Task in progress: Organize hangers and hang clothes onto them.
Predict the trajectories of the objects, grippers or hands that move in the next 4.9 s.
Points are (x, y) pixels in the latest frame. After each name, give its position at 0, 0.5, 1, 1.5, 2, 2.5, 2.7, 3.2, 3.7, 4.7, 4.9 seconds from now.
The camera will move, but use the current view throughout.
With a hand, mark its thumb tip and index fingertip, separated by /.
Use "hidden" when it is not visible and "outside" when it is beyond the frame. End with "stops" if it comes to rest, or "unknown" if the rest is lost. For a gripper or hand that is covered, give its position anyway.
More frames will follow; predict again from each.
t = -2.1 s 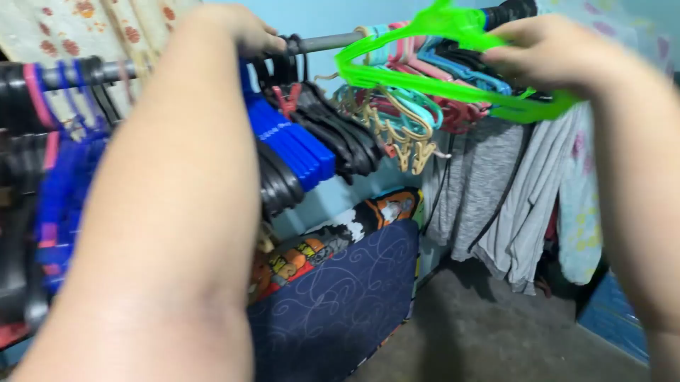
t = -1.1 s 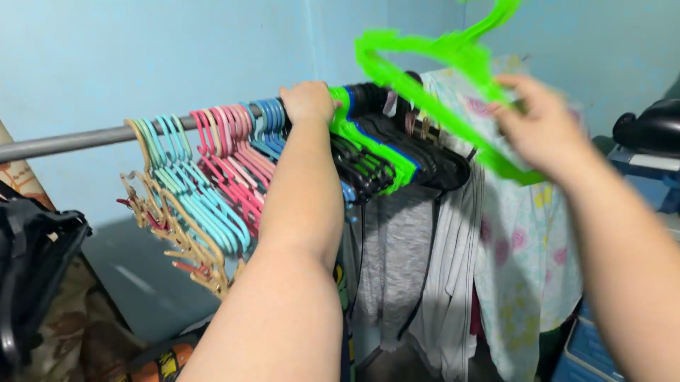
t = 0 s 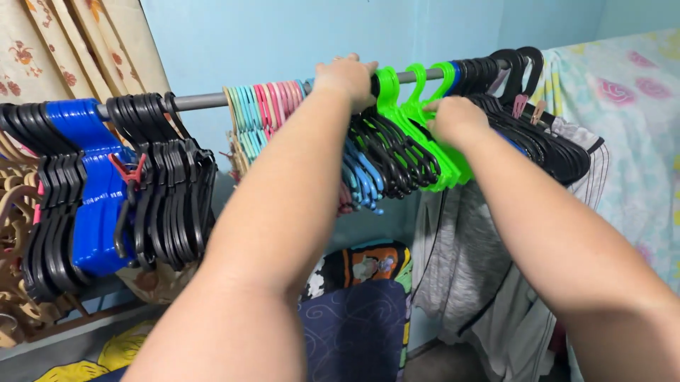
bunch of green hangers: (427, 133) (432, 147) (419, 125) stops
thick bunch of black hangers: (172, 196) (172, 196) (172, 196) (172, 196) (172, 196) (158, 162) (138, 170) (154, 163) (323, 143) (678, 94) outside
row of multicolored hangers: (271, 127) (285, 146) (280, 145) (287, 148) (287, 148) (287, 148) (287, 148) (287, 148) (287, 148) (287, 148) (276, 151)
left hand: (371, 101)/(376, 62) (368, 97)/(387, 59) (373, 103)/(390, 60) (273, 80)/(282, 45) (106, 106)/(119, 90) (123, 124)/(113, 81) (119, 120)/(112, 79) (125, 123)/(109, 85) (134, 129)/(123, 73) (476, 67)/(464, 35) (456, 57)/(441, 51)
right hand: (429, 129)/(421, 111) (422, 122)/(432, 123) (440, 105)/(454, 96) (365, 132)/(364, 118) (173, 135)/(188, 111) (192, 179)/(216, 129) (159, 187)/(202, 127) (191, 182)/(212, 119) (399, 186)/(401, 106) outside outside

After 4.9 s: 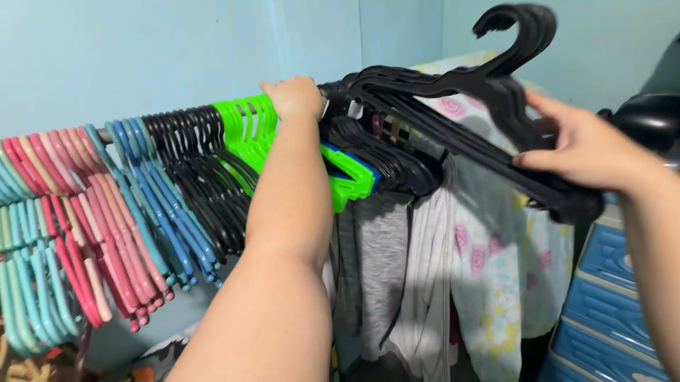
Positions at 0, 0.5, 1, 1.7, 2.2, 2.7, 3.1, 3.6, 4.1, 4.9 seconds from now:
bunch of green hangers: (258, 154) (266, 186) (233, 185) (233, 185) (233, 185) (233, 185) (233, 185) (233, 185) hidden hidden
thick bunch of black hangers: (478, 122) (371, 145) (309, 157) (306, 164) (306, 164) (306, 164) (306, 164) (306, 164) hidden hidden
pair of large black hangers: (288, 155) (288, 155) (288, 155) (288, 155) (289, 156) (255, 170) (230, 153) (489, 218) (624, 381) (610, 290)
row of multicolored hangers: (112, 228) (50, 238) (99, 234) (100, 235) (49, 234) (49, 234) (49, 234) (49, 234) hidden hidden
beige clothespin: (318, 146) (318, 146) (318, 146) (318, 146) (318, 146) (324, 130) (299, 120) (571, 203) outside outside
pink clothespin: (306, 141) (306, 141) (306, 141) (306, 141) (306, 141) (314, 131) (298, 114) (505, 181) (658, 342) (645, 278)
red clothespin: hidden hidden hidden hidden hidden hidden hidden (467, 148) (525, 306) (549, 256)
red clothespin: hidden hidden hidden hidden hidden hidden hidden (441, 169) (508, 317) (544, 279)
left hand: (318, 96)/(305, 91) (250, 117)/(238, 89) (31, 170)/outside (48, 225)/outside (172, 241)/(167, 205) (339, 367)/(347, 340) (345, 346)/(351, 330) (349, 325)/(357, 299) (495, 338)/(482, 322) (527, 293)/(512, 271)
right hand: (521, 162)/(521, 92) (396, 152)/(382, 110) (311, 174)/(322, 150) (374, 132)/(374, 119) (340, 150)/(370, 142) (362, 142)/(366, 146) (366, 137)/(375, 126) (591, 250)/(592, 250) outside (638, 286)/(629, 275)

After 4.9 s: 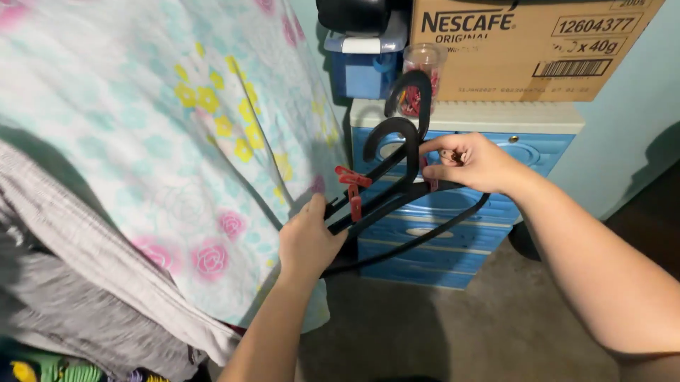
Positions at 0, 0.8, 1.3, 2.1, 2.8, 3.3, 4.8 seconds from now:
pair of large black hangers: (404, 202) (394, 149) (405, 151) (397, 171) (409, 192) (417, 199) (439, 182)
pink clothespin: (429, 170) (441, 84) (435, 60) hidden hidden hidden hidden
red clothespin: (354, 176) (333, 162) (347, 169) (363, 143) (407, 174) (405, 181) hidden
red clothespin: (355, 204) (338, 186) (348, 191) (371, 173) (378, 183) (385, 192) hidden
left hand: (345, 225)/(325, 208) (338, 205)/(318, 187) (346, 212)/(325, 194) (362, 202)/(340, 178) (375, 205)/(353, 197) (385, 216)/(365, 196) (364, 216)/(343, 221)
right hand: (427, 175)/(419, 165) (440, 88)/(440, 80) (441, 29)/(450, 26) (368, 151)/(361, 137) (404, 157)/(386, 169) (393, 188)/(397, 185) (406, 145)/(403, 151)

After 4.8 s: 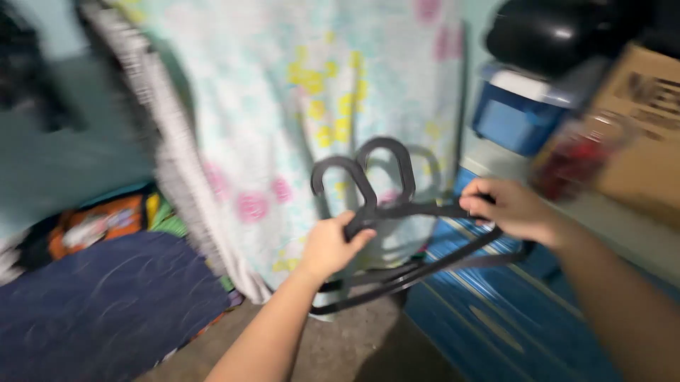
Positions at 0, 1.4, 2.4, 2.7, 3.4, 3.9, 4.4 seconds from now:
pair of large black hangers: (414, 239) (187, 42) hidden hidden hidden hidden hidden
pale red clothespin: hidden hidden hidden hidden hidden outside (94, 359)
left hand: (373, 234)/(357, 228) outside outside outside outside outside (90, 336)/(119, 330)
right hand: (465, 202)/(461, 206) (186, 51)/(185, 34) outside outside outside outside (237, 359)/(243, 360)

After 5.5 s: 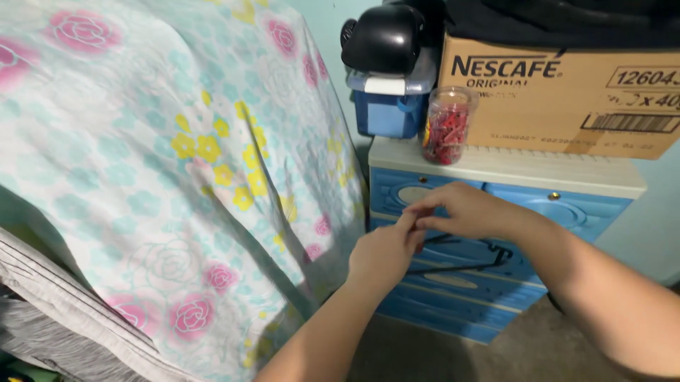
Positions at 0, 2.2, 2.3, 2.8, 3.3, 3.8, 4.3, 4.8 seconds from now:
thin black hanger: (457, 255) hidden outside outside hidden outside outside outside

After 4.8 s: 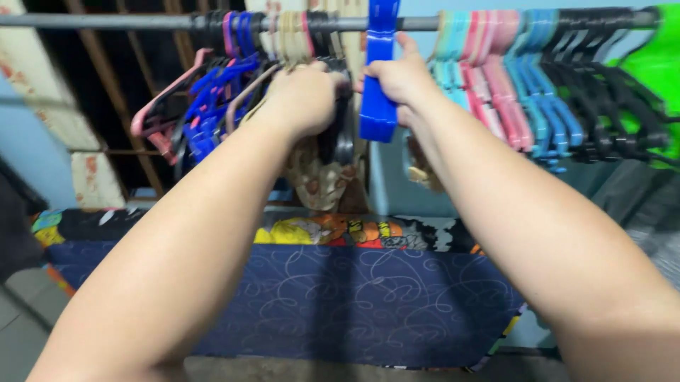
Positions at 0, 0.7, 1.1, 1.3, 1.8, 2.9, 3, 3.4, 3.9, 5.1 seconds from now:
bunch of green hangers: (659, 74) (659, 74) outside outside (653, 148) (620, 119) stops
bunch of blue hangers: (379, 85) outside outside outside outside outside (674, 116) outside stops
small bunch of black hangers: (338, 117) (338, 117) (338, 117) (338, 117) (338, 117) (338, 117) (338, 117) (338, 117) (348, 120) (637, 138)
row of multicolored hangers: (499, 101) (499, 101) (499, 101) (514, 130) (500, 128) (501, 102) stops
left hand: (329, 99)/(343, 92) (665, 37)/(656, 2) outside outside/(677, 43) (653, 52)/(661, 39) (560, 42)/(557, 25) (481, 34)/(474, 27) (434, 107)/(420, 106) (526, 187)/(517, 145) (503, 199)/(501, 183)
right hand: (367, 70)/(391, 33) outside outside outside outside (654, 107)/(636, 100) (651, 108)/(641, 95) (607, 56)/outside (337, 113)/(372, 75) (632, 147)/(596, 82)

